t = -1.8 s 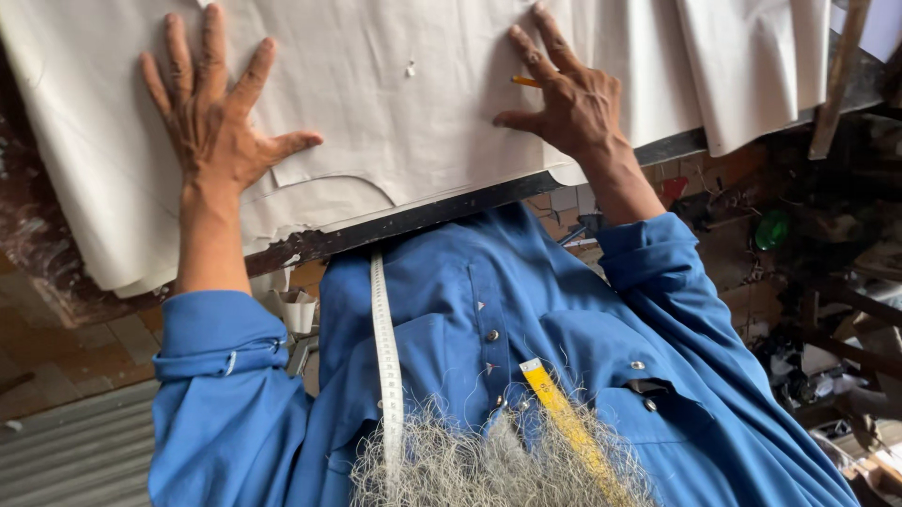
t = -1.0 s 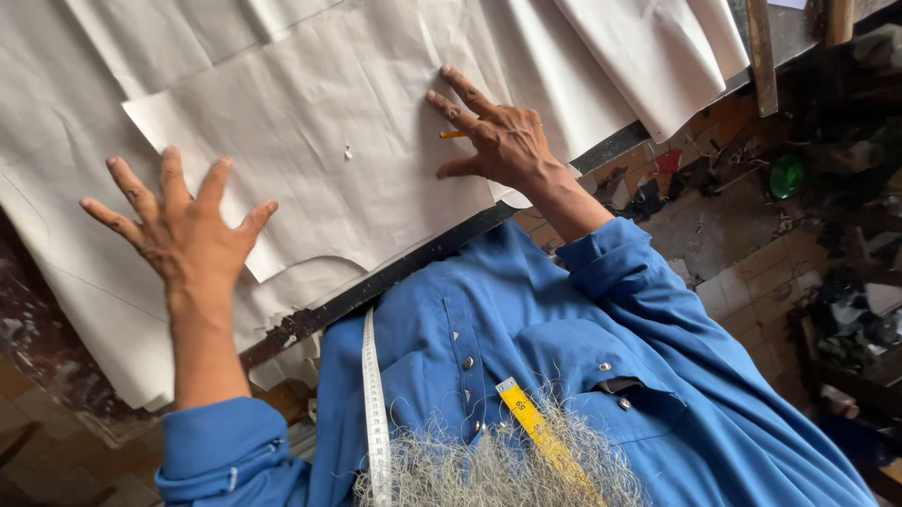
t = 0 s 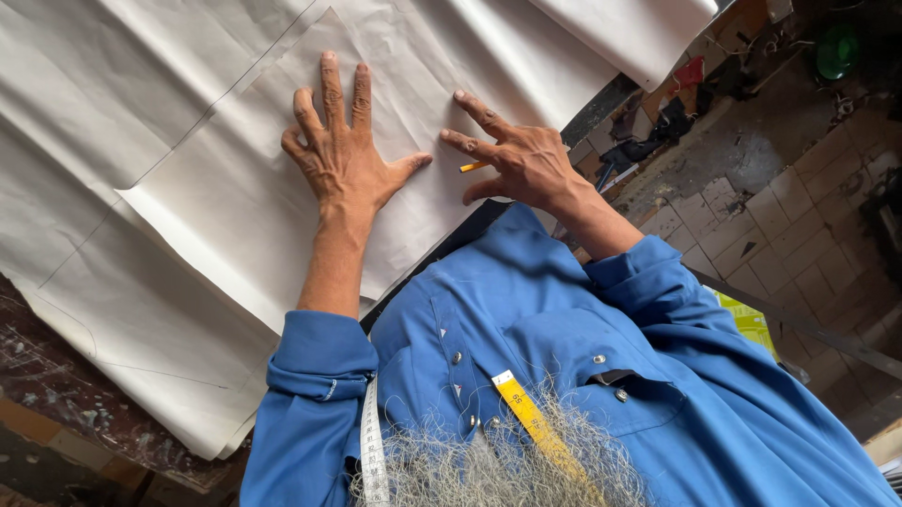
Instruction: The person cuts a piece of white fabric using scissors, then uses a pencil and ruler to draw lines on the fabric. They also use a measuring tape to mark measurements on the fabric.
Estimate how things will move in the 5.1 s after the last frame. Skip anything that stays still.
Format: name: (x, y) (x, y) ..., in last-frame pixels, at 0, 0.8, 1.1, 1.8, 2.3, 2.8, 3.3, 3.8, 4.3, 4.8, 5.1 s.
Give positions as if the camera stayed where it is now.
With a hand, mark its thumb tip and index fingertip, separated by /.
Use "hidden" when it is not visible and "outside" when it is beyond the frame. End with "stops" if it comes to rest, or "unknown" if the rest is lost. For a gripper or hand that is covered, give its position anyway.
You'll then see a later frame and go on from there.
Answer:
yellow pencil: (475, 166) (447, 51) (381, 56) (391, 62) (412, 88) (445, 138) (490, 193) (516, 230) (624, 199) (738, 1) (771, 136)
long curved wooden ruler: outside outside outside outside outside outside outside outside outside outside (755, 11)
small white fabric pattern piece: (296, 176) (285, 190) (285, 190) (285, 190) (285, 190) (285, 190) (285, 190) (285, 190) (285, 190) (260, 242) (254, 245)
left hand: (424, 163)/(362, 61) (425, 178)/(336, 47) (419, 178)/(336, 41) (424, 179)/(338, 43) (426, 182)/(343, 43) (426, 179)/(341, 48) (431, 175)/(343, 47) (432, 177)/(341, 51) (418, 205)/(333, 99) (386, 196)/(320, 128) (328, 181)/(293, 150)
right hand: (467, 206)/(442, 133) (433, 25)/(420, 51) (363, 50)/(356, 32) (371, 57)/(364, 42) (393, 81)/(388, 70) (429, 132)/(424, 121) (475, 188)/(468, 174) (499, 223)/(497, 214) (611, 174)/(604, 194) (725, 17)/(744, 5) (757, 116)/(747, 145)

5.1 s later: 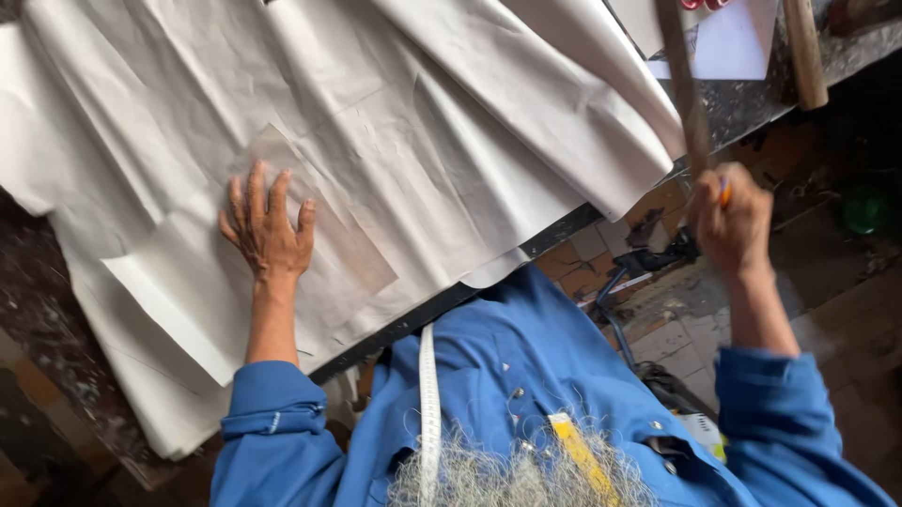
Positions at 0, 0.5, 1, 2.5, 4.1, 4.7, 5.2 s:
yellow pencil: (724, 193) (561, 419) (591, 405) (620, 384) (469, 105) (601, 317) (697, 328)
long curved wooden ruler: (682, 77) (461, 233) (490, 226) (506, 223) (478, 196) (475, 199) (645, 209)
small white fabric pattern piece: (251, 253) (308, 240) (308, 240) (308, 240) (308, 240) (308, 240) (290, 369)
left hand: (314, 201)/(289, 173) (427, 153)/(390, 105) (457, 172)/(413, 102) (471, 186)/(419, 104) (470, 202)/(427, 111) (461, 194)/(415, 111) (380, 280)/(378, 237)
right hand: (707, 173)/(704, 200) (547, 408)/(550, 418) (579, 394)/(590, 406) (609, 373)/(616, 388) (456, 103)/(462, 103) (568, 341)/(580, 316) (660, 334)/(678, 318)

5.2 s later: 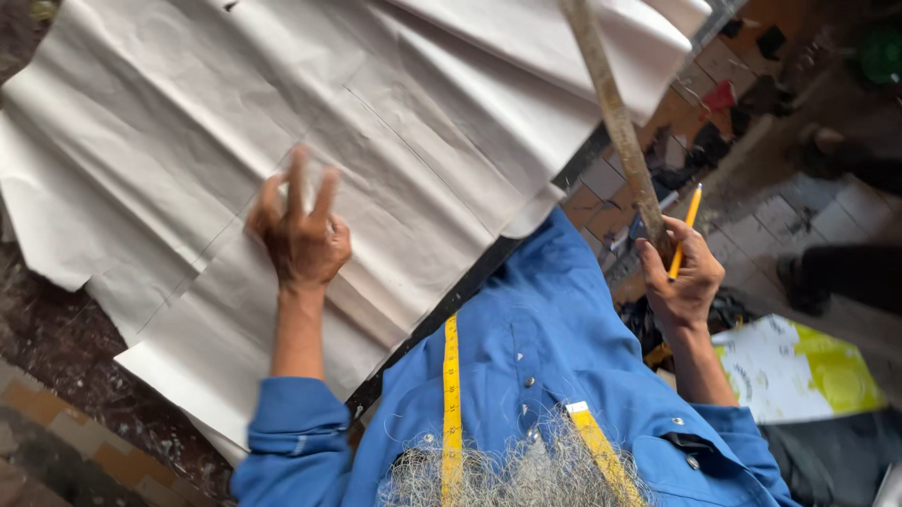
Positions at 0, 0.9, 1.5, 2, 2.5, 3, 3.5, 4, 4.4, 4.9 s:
yellow pencil: (685, 232) outside outside outside outside outside outside (737, 122) outside outside
long curved wooden ruler: (609, 99) outside outside outside outside outside outside outside stops
small white fabric pattern piece: (254, 331) outside outside outside stops
left hand: (331, 226)/(319, 177) (428, 31)/outside outside (664, 180)/(658, 183) (615, 198)/(589, 229) (761, 149)/(710, 169) (694, 234)/(693, 220) (576, 251)/(544, 267) (555, 260)/(543, 254) (485, 308)/(478, 303)
right hand: (643, 246)/(663, 225) outside outside outside outside outside outside (702, 174)/(705, 163) outside outside

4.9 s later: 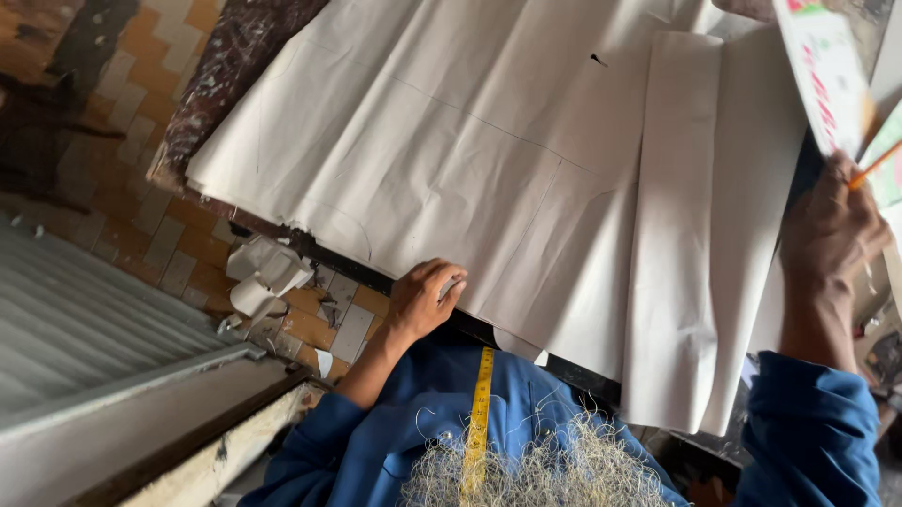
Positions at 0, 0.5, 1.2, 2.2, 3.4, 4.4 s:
yellow pencil: (877, 163) (708, 87) (831, 84) outside outside hidden
flattened Kellogg's Corn Flakes box: (825, 70) (724, 38) (697, 29) outside outside hidden
cardboard bodice template with grey and printed sides: outside outside outside outside outside (546, 51)
left hand: (462, 281)/(461, 274) (491, 270)/(494, 261) (510, 282)/(511, 269) (695, 284)/(694, 276) (857, 246)/(859, 204) (383, 269)/(388, 260)
right hand: (832, 195)/(833, 174) (694, 120)/(714, 90) (773, 128)/(785, 110) outside (833, 286)/outside (743, 147)/(734, 136)

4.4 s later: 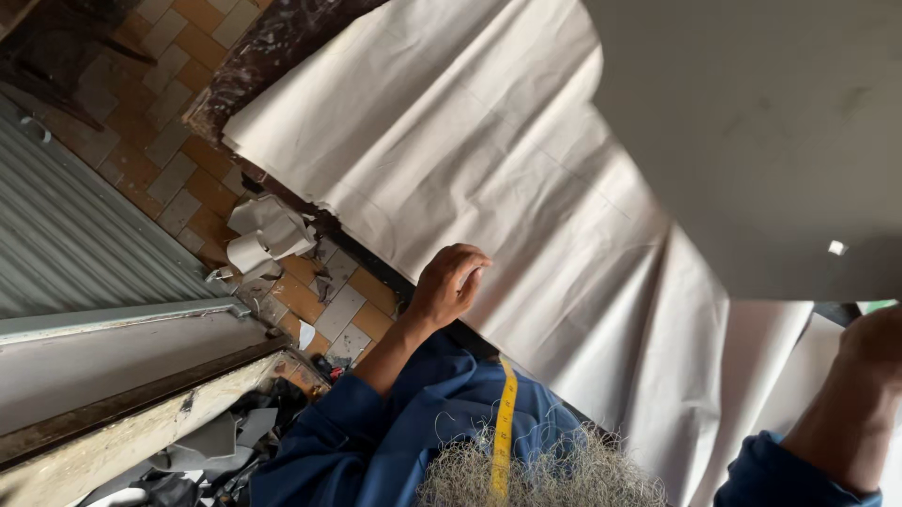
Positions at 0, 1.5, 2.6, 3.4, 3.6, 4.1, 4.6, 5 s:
yellow pencil: hidden (709, 231) (719, 231) (717, 236) (716, 238) (715, 241) stops
cardboard bodice template with grey and printed sides: (761, 141) (459, 143) (459, 153) (464, 157) (463, 148) (470, 155) stops
left hand: (480, 270)/(486, 263) (308, 91)/(319, 47) (330, 86)/(330, 48) (325, 104)/(328, 48) (328, 103)/(330, 46) (332, 102)/(338, 39) (334, 107)/(342, 42) (337, 97)/(344, 43)
right hand: (878, 284)/(879, 273) (623, 232)/(645, 237) (639, 228)/(662, 224) unknown

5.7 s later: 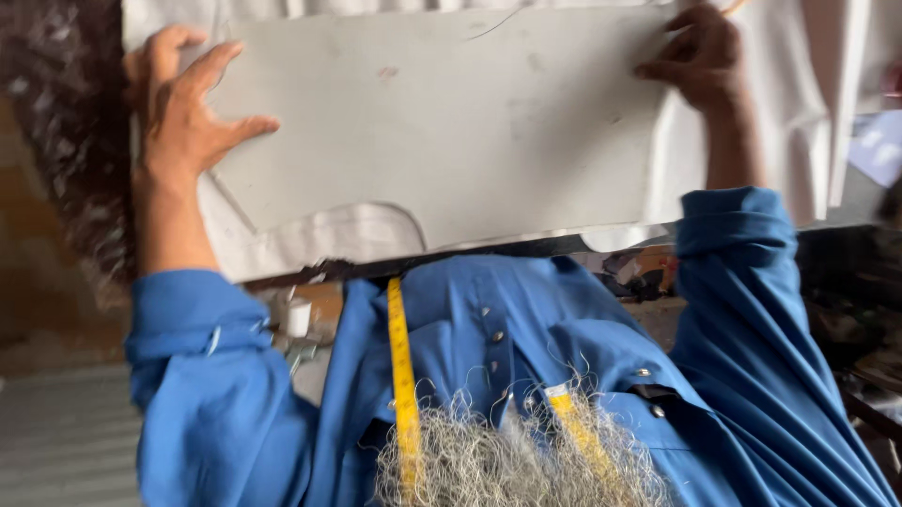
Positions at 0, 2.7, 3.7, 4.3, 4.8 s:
yellow pencil: (733, 7) hidden hidden hidden (567, 124)
cardboard bodice template with grey and printed sides: (444, 124) (404, 135) (442, 147) (447, 132) (447, 132)
left hand: (273, 129)/(237, 61) (277, 110)/(225, 95) (273, 114)/(234, 105) (406, 176)/(382, 115) (442, 210)/(439, 129)

